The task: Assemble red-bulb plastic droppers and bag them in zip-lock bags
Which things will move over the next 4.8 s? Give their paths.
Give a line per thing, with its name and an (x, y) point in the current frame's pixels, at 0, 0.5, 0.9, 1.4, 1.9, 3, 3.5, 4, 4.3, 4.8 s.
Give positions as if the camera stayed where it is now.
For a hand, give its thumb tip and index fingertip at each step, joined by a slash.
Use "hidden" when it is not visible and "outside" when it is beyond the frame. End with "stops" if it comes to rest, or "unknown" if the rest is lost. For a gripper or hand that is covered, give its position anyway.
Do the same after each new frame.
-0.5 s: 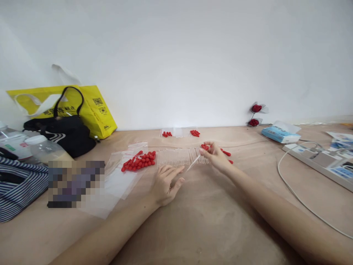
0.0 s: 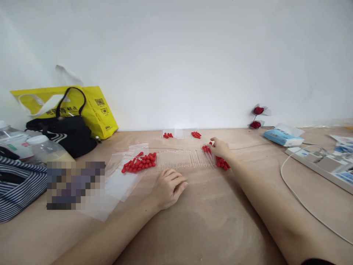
red rubber bulb: hidden hidden hidden hidden (149, 159) (178, 183) (178, 182) (178, 176) (177, 177) (178, 182)
clear dropper tube: hidden hidden hidden hidden hidden hidden (216, 157) (187, 175) (188, 178) (187, 181)
left hand: (186, 184)/(188, 182) (186, 184)/(187, 186) (186, 184)/(186, 187) (174, 174)/(175, 175) (153, 159)/(151, 160) (174, 186)/(179, 185) (180, 183)/(181, 183) (177, 178)/(180, 177) (177, 179)/(180, 179) (180, 182)/(181, 184)
right hand: (209, 145)/(210, 141) (207, 146)/(211, 146) (217, 153)/(219, 155) (216, 155)/(218, 155) (215, 161)/(216, 164) (215, 160)/(215, 158) (216, 153)/(218, 156) (201, 178)/(190, 174) (196, 182)/(189, 178) (200, 183)/(190, 182)

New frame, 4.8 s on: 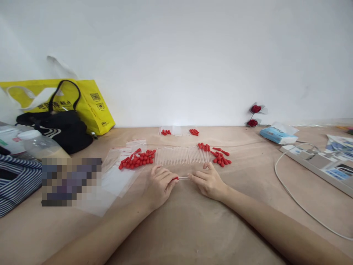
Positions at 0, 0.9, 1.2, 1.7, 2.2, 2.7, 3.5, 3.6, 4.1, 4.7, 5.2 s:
red rubber bulb: (175, 178) (178, 181) (179, 183) (178, 177) (178, 178) (215, 154) (215, 147) (214, 147) stops
clear dropper tube: (185, 177) (186, 181) (186, 182) (187, 177) (187, 177) (211, 151) (212, 156) (211, 156) hidden hidden hidden
left hand: (177, 178)/(179, 180) (179, 181)/(180, 184) (180, 183)/(180, 185) (179, 179)/(181, 178) (179, 179)/(181, 181) (177, 178)/(179, 168) (177, 179)/(180, 174) (177, 179)/(179, 175) (177, 179)/(179, 178) (170, 171)/(171, 171) (157, 151)/(154, 150)
right hand: (198, 179)/(188, 178) (196, 181)/(188, 180) (197, 182)/(189, 183) (195, 178)/(189, 178) (194, 178)/(189, 177) (212, 154)/(211, 156) (216, 153)/(215, 148) (215, 153)/(214, 150) (213, 154)/(213, 157) (211, 156)/(211, 155) (202, 171)/(204, 172)

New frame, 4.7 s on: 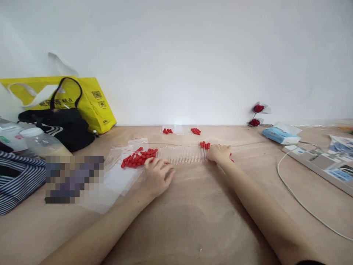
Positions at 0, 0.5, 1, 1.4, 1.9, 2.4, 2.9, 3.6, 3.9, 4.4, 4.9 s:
red rubber bulb: hidden (155, 149) (158, 147) (174, 172) (173, 172) (175, 170) (176, 174) (178, 177) (178, 177) (177, 178) (215, 148)
clear dropper tube: hidden (196, 166) (187, 177) (191, 171) (187, 171) (185, 169) (184, 175) (185, 176) (185, 177) (187, 177) hidden
left hand: (172, 170)/(173, 170) (158, 149)/(156, 148) (160, 149)/(159, 149) (174, 174)/(176, 170) (175, 173)/(177, 174) (176, 171)/(178, 171) (177, 175)/(179, 176) (179, 178)/(182, 179) (180, 178)/(182, 179) (180, 178)/(182, 178) (179, 178)/(182, 170)
right hand: (213, 155)/(213, 154) (205, 170)/(206, 171) (193, 181)/(197, 178) (197, 171)/(198, 173) (194, 172)/(189, 172) (191, 174)/(185, 170) (190, 177)/(183, 176) (189, 178)/(182, 177) (189, 177)/(182, 177) (189, 179)/(183, 178) (217, 151)/(216, 148)

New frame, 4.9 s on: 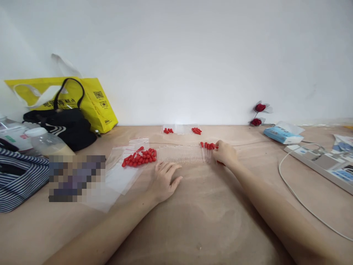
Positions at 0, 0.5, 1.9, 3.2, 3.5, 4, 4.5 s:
red rubber bulb: hidden hidden (152, 158) (177, 177) (178, 177) (177, 173) (177, 176)
left hand: (179, 177)/(182, 169) (180, 178)/(182, 174) (159, 158)/(156, 156) (179, 181)/(180, 175) (178, 177)/(180, 176) (177, 174)/(180, 174) (179, 176)/(180, 177)
right hand: (218, 151)/(217, 148) (203, 150)/(207, 152) (207, 152)/(209, 152) (196, 175)/(198, 175) (195, 175)/(193, 176) (194, 176)/(188, 176) (193, 178)/(189, 179)

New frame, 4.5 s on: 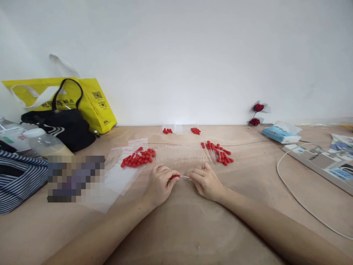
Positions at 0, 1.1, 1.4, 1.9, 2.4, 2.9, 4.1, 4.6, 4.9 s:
red rubber bulb: hidden hidden hidden hidden hidden hidden (219, 147) (194, 166) (193, 178)
left hand: (178, 177)/(179, 177) (181, 179)/(182, 178) (179, 177)/(179, 177) (176, 175)/(178, 164) (176, 176)/(178, 168) (176, 176)/(177, 170) (173, 174)/(175, 170) (167, 149)/(164, 146) (170, 151)/(166, 145)
right hand: (192, 178)/(187, 179) (190, 178)/(186, 179) (193, 177)/(188, 176) (209, 150)/(210, 150) (215, 148)/(222, 153) (219, 151)/(221, 152) (218, 151)/(219, 156) (197, 167)/(197, 168) (196, 179)/(196, 179)

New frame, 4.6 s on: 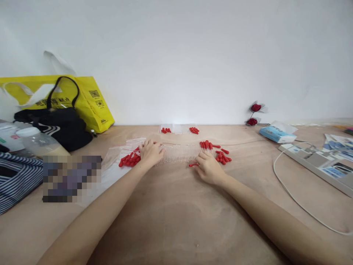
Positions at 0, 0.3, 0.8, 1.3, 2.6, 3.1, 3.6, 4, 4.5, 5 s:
red rubber bulb: (192, 166) (192, 178) (192, 177) (192, 177) (191, 174) (191, 173) (190, 175) (192, 177) (191, 177) (190, 174)
clear dropper tube: hidden (166, 154) (166, 156) (165, 162) (179, 176) (182, 174) stops
left hand: (165, 149)/(162, 146) (169, 151)/(164, 145) (169, 151)/(165, 151) (164, 164)/(159, 162) (173, 177)/(170, 180) (178, 174)/(180, 176) (178, 175)/(181, 178) (179, 177)/(181, 180) (179, 178)/(180, 182) (179, 176)/(181, 178)
right hand: (196, 167)/(195, 167) (195, 178)/(195, 178) (194, 177)/(193, 178) (195, 177)/(193, 178) (193, 176)/(191, 174) (192, 175)/(187, 173) (190, 177)/(186, 177) (188, 180)/(188, 179) (187, 181)/(185, 180) (185, 177)/(184, 177)

